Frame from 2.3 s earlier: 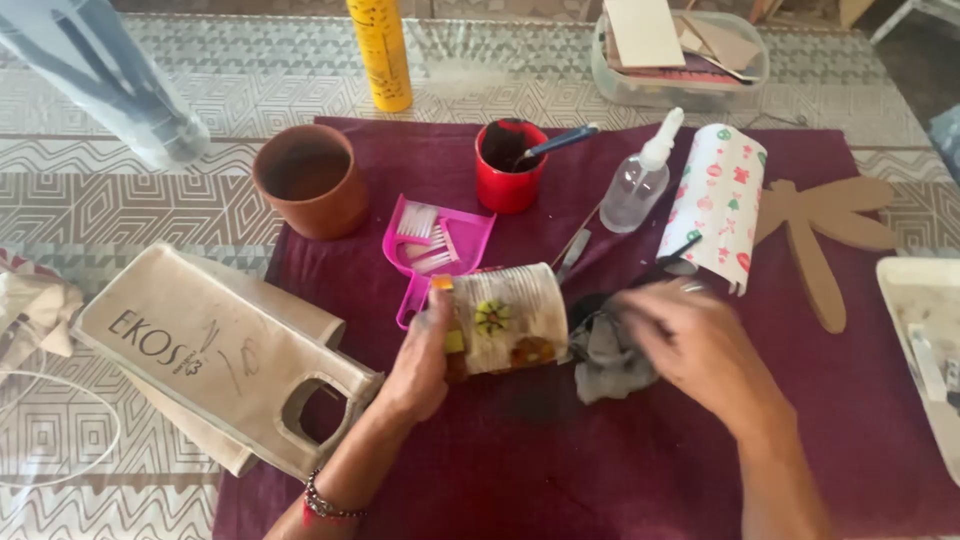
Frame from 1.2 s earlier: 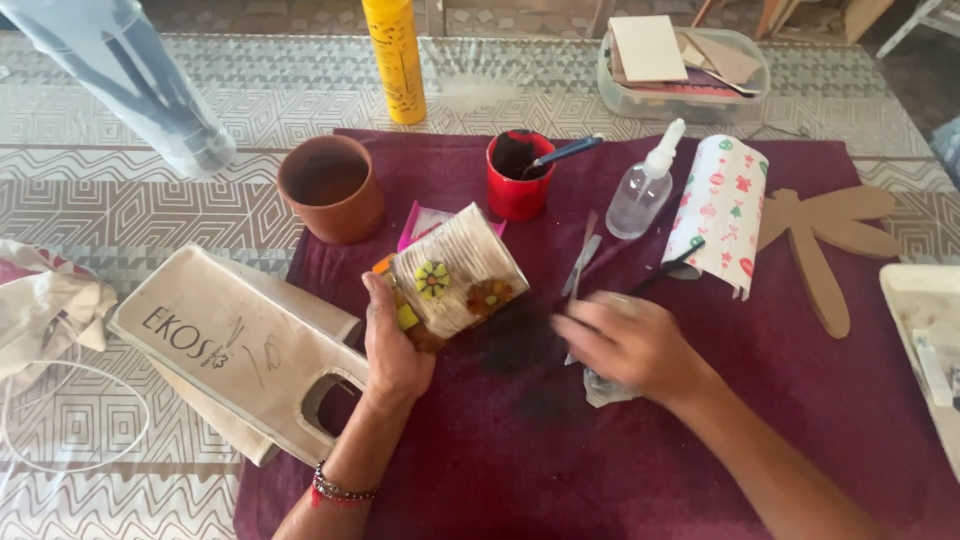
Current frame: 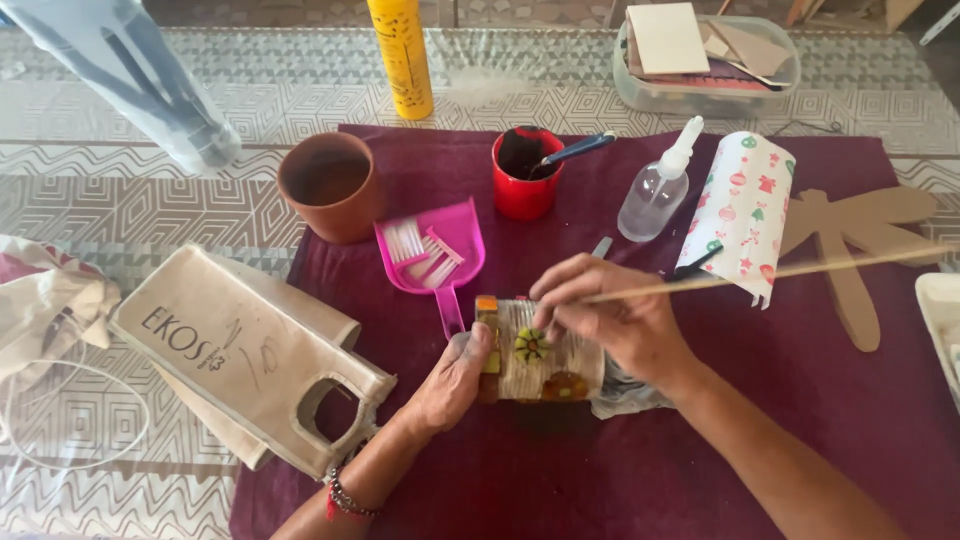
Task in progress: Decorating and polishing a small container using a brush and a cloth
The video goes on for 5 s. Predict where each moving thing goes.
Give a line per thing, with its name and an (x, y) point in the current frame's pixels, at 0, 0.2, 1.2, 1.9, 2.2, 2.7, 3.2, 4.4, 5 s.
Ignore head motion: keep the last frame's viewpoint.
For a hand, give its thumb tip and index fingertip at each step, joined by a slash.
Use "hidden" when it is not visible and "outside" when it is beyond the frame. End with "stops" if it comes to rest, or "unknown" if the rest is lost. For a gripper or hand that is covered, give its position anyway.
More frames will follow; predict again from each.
long wooden skewer: (758, 274) (691, 261) (684, 233) (688, 221) (683, 226) (682, 228) (679, 221) (670, 211) (664, 209)
left hand: (487, 313)/(512, 371) (489, 311)/(515, 365) (493, 303)/(514, 361) (488, 328)/(536, 340) (490, 328)/(540, 340) (488, 329)/(528, 356) (489, 332)/(532, 360) (491, 328)/(540, 339) (489, 330)/(524, 368)
right hand: (554, 317)/(543, 308) (552, 322)/(546, 305) (535, 325)/(541, 324) (548, 323)/(555, 323) (547, 327)/(552, 327) (546, 331)/(552, 328) (549, 328)/(554, 328) (554, 334)/(559, 331) (557, 337)/(561, 334)

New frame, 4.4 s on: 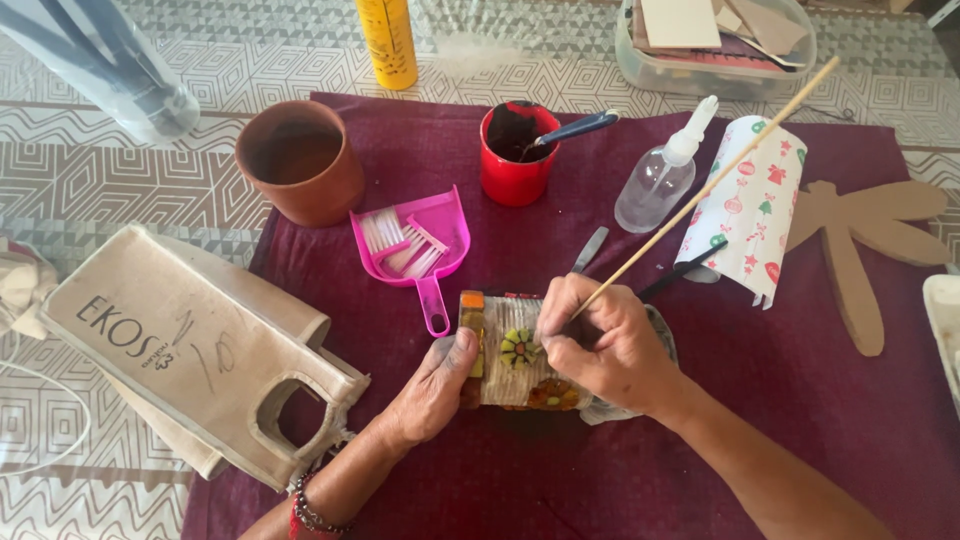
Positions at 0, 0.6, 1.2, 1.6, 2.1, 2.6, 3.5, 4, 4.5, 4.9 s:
long wooden skewer: (690, 206) (683, 203) (685, 202) (683, 220) (684, 222) (686, 221) (688, 231) stops
left hand: (473, 330)/(527, 341) (471, 332)/(509, 372) (472, 333)/(509, 376) (472, 330)/(508, 360) (471, 332)/(521, 352) (471, 329)/(526, 344) (477, 307)/(495, 367) (477, 314)/(494, 369) (471, 319)/(490, 374) (472, 322)/(490, 373)
right hand: (545, 342)/(550, 338) (547, 345)/(553, 342) (546, 344)/(552, 346) (537, 345)/(540, 343) (536, 348)/(541, 345) (536, 352)/(541, 349) (526, 346)/(529, 342) stops

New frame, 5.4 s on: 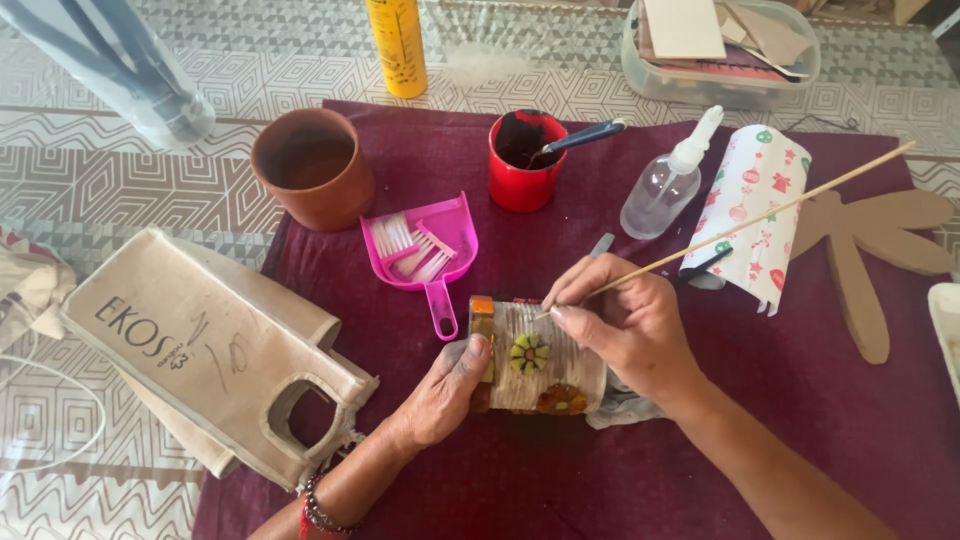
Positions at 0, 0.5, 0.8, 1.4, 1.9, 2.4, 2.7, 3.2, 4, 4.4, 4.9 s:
long wooden skewer: (725, 233) (683, 214) (681, 215) (679, 220) (682, 213) (682, 211) (685, 211) (665, 209) (662, 211) (664, 215) (668, 218)
left hand: (482, 337)/(486, 384) (483, 338)/(512, 378) (483, 336)/(528, 356) (483, 339)/(503, 383) (485, 339)/(521, 372) (484, 338)/(513, 378) (484, 338)/(520, 376) (486, 339)/(512, 377) (485, 340)/(521, 369) (483, 340)/(513, 384) (485, 340)/(525, 367)
right hand: (554, 310)/(566, 312) (555, 317)/(559, 320) (552, 315)/(560, 317) (552, 322)/(558, 321) (558, 315)/(566, 316) (559, 314)/(568, 315) (559, 313)/(569, 315) (562, 328)/(570, 327) (565, 335)/(572, 333) (562, 338)/(566, 336) (558, 341)/(560, 337)

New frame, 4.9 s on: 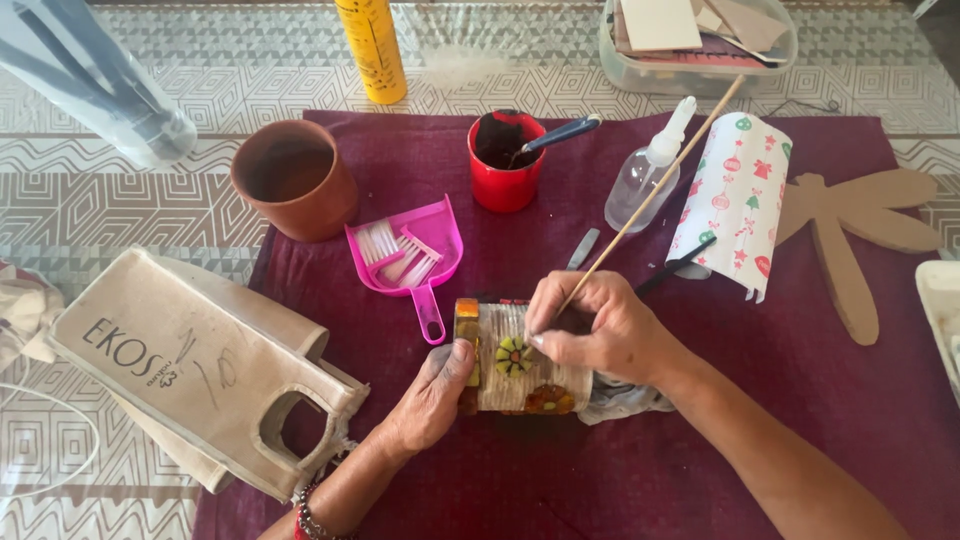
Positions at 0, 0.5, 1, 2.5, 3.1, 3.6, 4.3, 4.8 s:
stained grey cloth: (621, 396) (621, 396) (621, 396) (604, 385) (670, 431) (637, 425) stops
long wooden skewer: (636, 212) (632, 204) (630, 208) (658, 336) stops
left hand: (467, 341)/(510, 366) (468, 341)/(502, 376) (468, 343)/(490, 383) (447, 349)/(467, 380) (467, 368)/(489, 398) (472, 363)/(499, 388) (481, 374)/(474, 411) (477, 372)/(480, 411)
right hand: (537, 339)/(538, 335) (542, 327)/(549, 324) (543, 333)/(548, 329) (602, 375)/(621, 365) (738, 367)/(750, 372) (524, 388)/(506, 369) (531, 391)/(522, 370) (545, 411)/(536, 397)

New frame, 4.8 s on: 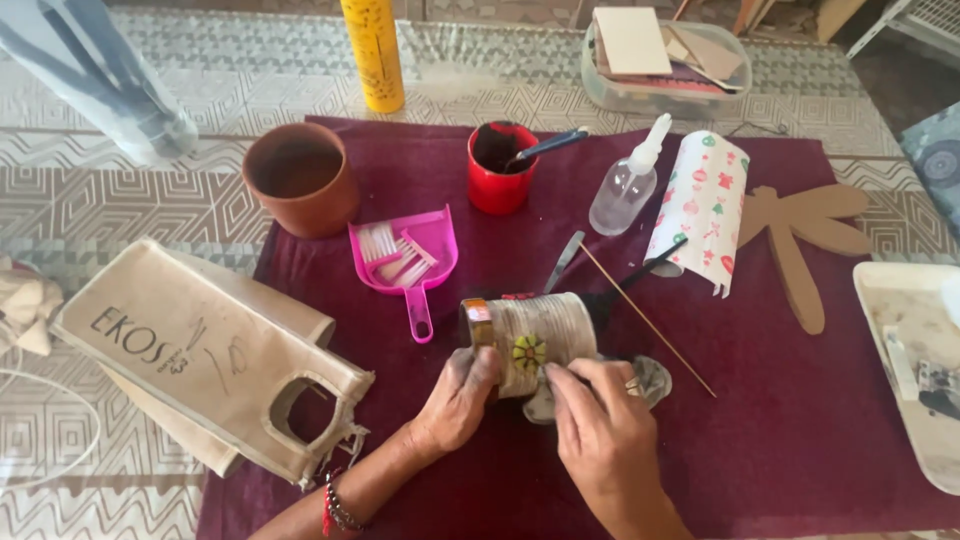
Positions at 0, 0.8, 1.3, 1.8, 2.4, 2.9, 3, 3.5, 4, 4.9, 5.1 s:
stained grey cloth: (638, 382) (614, 382) (585, 378) (605, 375) (617, 377) (639, 384) (614, 376) (604, 362) (599, 369) (607, 357) (606, 351)
left hand: (491, 350)/(490, 388) (494, 347)/(489, 386) (493, 345)/(501, 381) (488, 333)/(507, 377) (534, 392)/(543, 364) (525, 389)/(536, 346) (523, 382)/(537, 339) (524, 383)/(542, 351) stops
right hand: (558, 378)/(550, 366) (546, 359)/(542, 354) (574, 338)/(567, 328) (613, 323)/(605, 317) (612, 364)/(617, 341) (678, 367)/(679, 361) (634, 384)/(640, 366) (556, 396)/(555, 397) (556, 420)/(543, 413) (555, 426)/(560, 406) (553, 393)/(556, 351)

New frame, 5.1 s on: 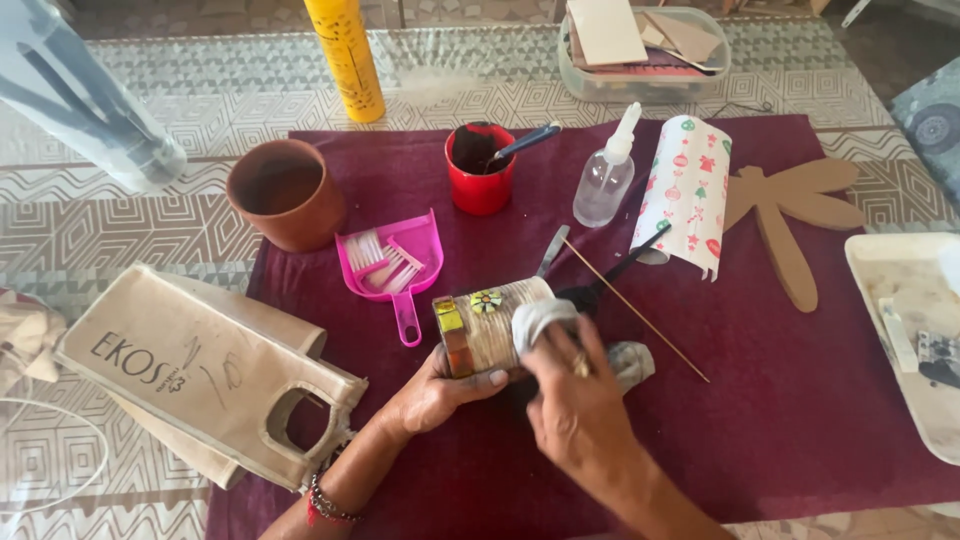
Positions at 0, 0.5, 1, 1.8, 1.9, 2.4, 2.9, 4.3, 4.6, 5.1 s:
stained grey cloth: (578, 342) (635, 359) (552, 344) (556, 346) (566, 362) (577, 396) stops
long wooden skewer: (638, 310) (638, 310) (638, 310) (638, 310) (638, 310) (615, 314) (674, 324) (679, 313) (681, 313) (680, 304)
left hand: (503, 378)/(519, 349) (496, 367)/(511, 330) (500, 372)/(514, 353) (502, 374)/(518, 345) (500, 378)/(519, 341) (497, 367)/(515, 334) (514, 364)/(517, 353) stops
right hand: (534, 387)/(531, 345) (653, 365)/(699, 354) (540, 376)/(538, 383) (571, 371)/(551, 382) (587, 382)/(582, 377) (658, 366)/(659, 358) (568, 325)/(595, 321) (557, 332)/(582, 340) (557, 336)/(585, 343) (561, 328)/(583, 337)

